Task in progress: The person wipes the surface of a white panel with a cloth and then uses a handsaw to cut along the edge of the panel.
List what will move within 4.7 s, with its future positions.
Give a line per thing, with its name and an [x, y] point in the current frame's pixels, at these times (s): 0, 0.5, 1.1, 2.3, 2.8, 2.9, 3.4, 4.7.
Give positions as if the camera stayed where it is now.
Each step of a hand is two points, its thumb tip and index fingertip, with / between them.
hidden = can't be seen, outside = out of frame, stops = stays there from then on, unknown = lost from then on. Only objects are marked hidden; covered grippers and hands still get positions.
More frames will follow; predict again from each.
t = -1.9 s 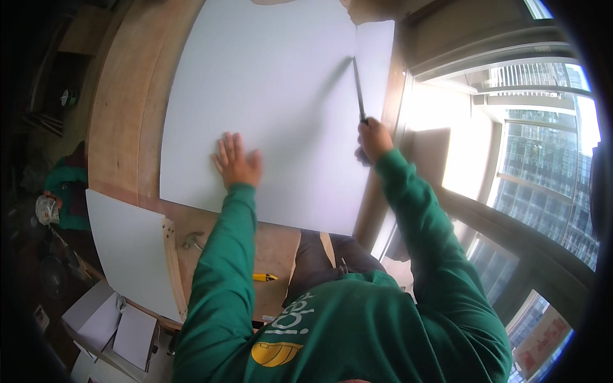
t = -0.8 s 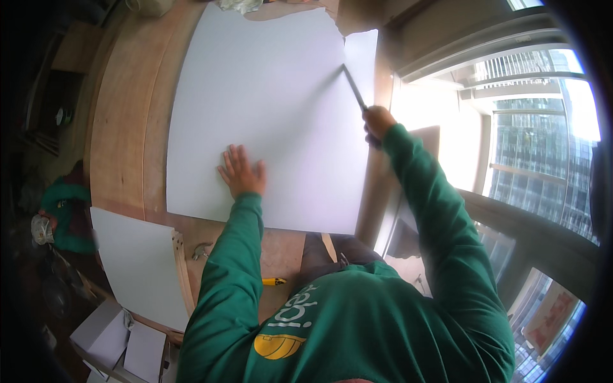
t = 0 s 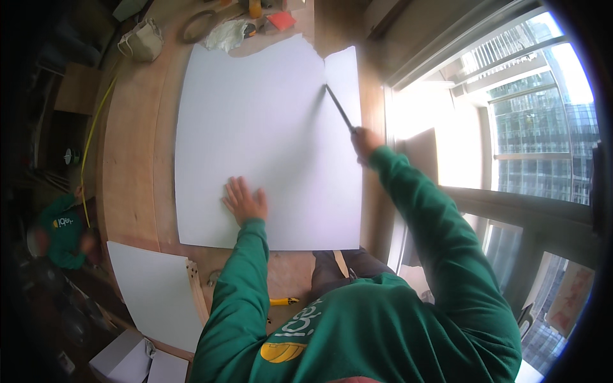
narrow black handsaw: [347, 119] [337, 115] [322, 119] [336, 117] [332, 118] [335, 117] [339, 114] [334, 149]
right hand: [351, 135]/[349, 140] [343, 129]/[343, 136] [329, 130]/[329, 136] [337, 133]/[336, 136] [335, 130]/[332, 136] [335, 130]/[332, 136] [341, 127]/[340, 133] [338, 168]/[341, 170]

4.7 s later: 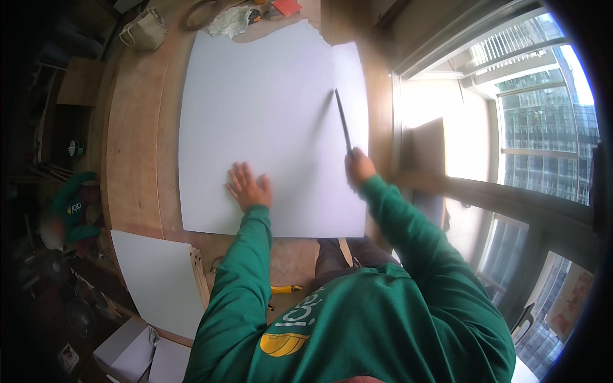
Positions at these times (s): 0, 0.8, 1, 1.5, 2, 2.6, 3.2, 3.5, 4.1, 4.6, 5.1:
narrow black handsaw: [346, 134] [352, 134] [347, 142] [348, 140] [347, 130] [347, 131] [348, 131] [345, 132] [339, 134] [339, 134] [339, 151]
right hand: [350, 154]/[353, 156] [352, 162]/[357, 157] [350, 165]/[355, 160] [351, 165]/[355, 164] [355, 152]/[351, 154] [354, 153]/[350, 156] [354, 149]/[349, 152] [347, 151]/[344, 155] [338, 150]/[336, 153] [343, 153]/[340, 157] [344, 168]/[341, 170]

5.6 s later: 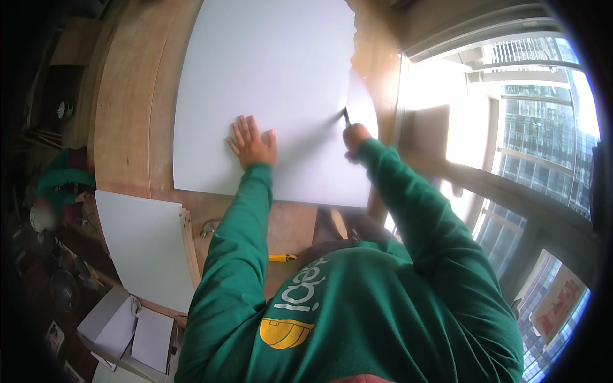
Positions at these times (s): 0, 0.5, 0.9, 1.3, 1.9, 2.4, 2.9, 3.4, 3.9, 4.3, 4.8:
narrow black handsaw: [348, 121] [354, 131] [348, 149] [349, 150] [346, 145] [344, 143] [337, 143] [367, 124] [352, 101] [357, 101] [385, 93]
long white panel strip: [363, 113] [363, 113] [363, 113] [363, 113] [363, 113] [363, 113] [363, 113] [363, 113] [363, 134] [360, 140] [362, 140]
right hand: [345, 135]/[342, 136] [355, 150]/[353, 155] [348, 168]/[348, 173] [351, 167]/[349, 173] [347, 164]/[346, 170] [341, 158]/[341, 160] [338, 174]/[344, 170] [349, 142]/[352, 144] [341, 131]/[348, 124] [344, 129]/[350, 125] [370, 116]/[373, 116]

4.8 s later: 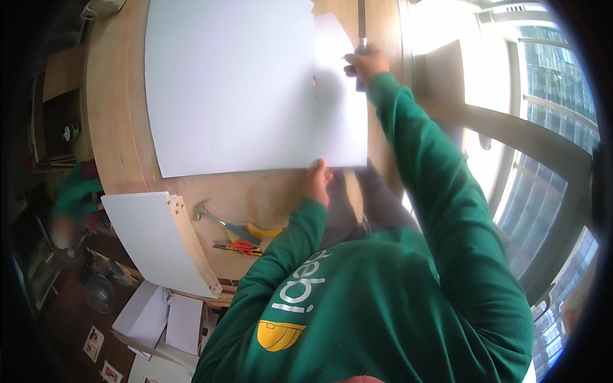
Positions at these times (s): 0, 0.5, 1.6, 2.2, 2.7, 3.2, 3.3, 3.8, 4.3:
narrow black handsaw: [362, 27] [354, 95] [339, 117] [337, 115] [338, 115] [335, 113] [336, 111] [336, 112] [337, 127]
long white panel strip: [342, 86] [344, 105] stops
left hand: [319, 161]/[324, 161] [322, 153]/[327, 151] [330, 147]/[335, 146] [329, 148]/[330, 147] [328, 147]/[329, 145] [329, 147]/[329, 145] [329, 147]/[328, 145] [330, 150]/[333, 149] [331, 153]/[336, 153]
right hand: [349, 57]/[354, 57] [363, 126]/[367, 130] [350, 149]/[355, 150] [345, 144]/[351, 145] [342, 148]/[344, 151] [338, 138]/[343, 136] [336, 135]/[341, 134] [344, 145]/[348, 140] [341, 160]/[346, 156]

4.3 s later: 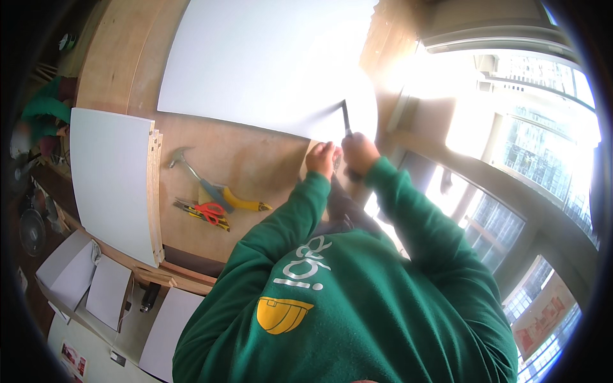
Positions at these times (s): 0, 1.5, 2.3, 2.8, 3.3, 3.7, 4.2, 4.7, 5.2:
narrow black handsaw: [347, 122] [343, 137] [337, 139] [336, 142] [331, 142] [332, 131] [394, 177] [372, 158] [377, 162]
left hand: [331, 143]/[334, 145] [338, 151]/[339, 153] [335, 154]/[337, 151] [335, 149]/[335, 148] [335, 151]/[333, 152] [333, 161]/[331, 162] [318, 168]/[315, 169] [319, 155]/[317, 151] [323, 143]/[322, 141]
right hand: [341, 151]/[344, 150] [341, 165]/[343, 163] [335, 166]/[337, 163] [330, 165]/[333, 159] [328, 160]/[330, 160] [334, 158]/[336, 160] [385, 202]/[387, 199] [375, 180]/[373, 177] [381, 188]/[379, 189]

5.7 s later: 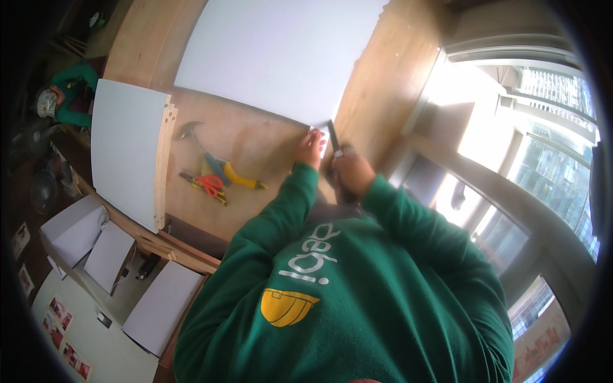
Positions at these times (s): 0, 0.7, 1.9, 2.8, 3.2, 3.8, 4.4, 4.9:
narrow black handsaw: [334, 142] [334, 142] [328, 137] [395, 182] [399, 180] [401, 186] [402, 194] [404, 191]
small white panel scrap: [323, 137] [325, 133] [323, 136] [321, 131] [322, 133] [326, 141] [332, 155] [319, 161]
left hand: [316, 132]/[319, 132] [320, 126]/[321, 130] [320, 126]/[321, 130] [327, 131]/[327, 132] [324, 135]/[326, 136] [320, 134]/[321, 133] [326, 151]/[328, 155] [316, 163]/[314, 155]
right hand: [334, 174]/[336, 169] [327, 168]/[330, 167] [326, 163]/[330, 162] [388, 203]/[391, 201] [392, 202]/[395, 200] [397, 205]/[398, 204] [398, 223]/[399, 220] [401, 215]/[402, 211]

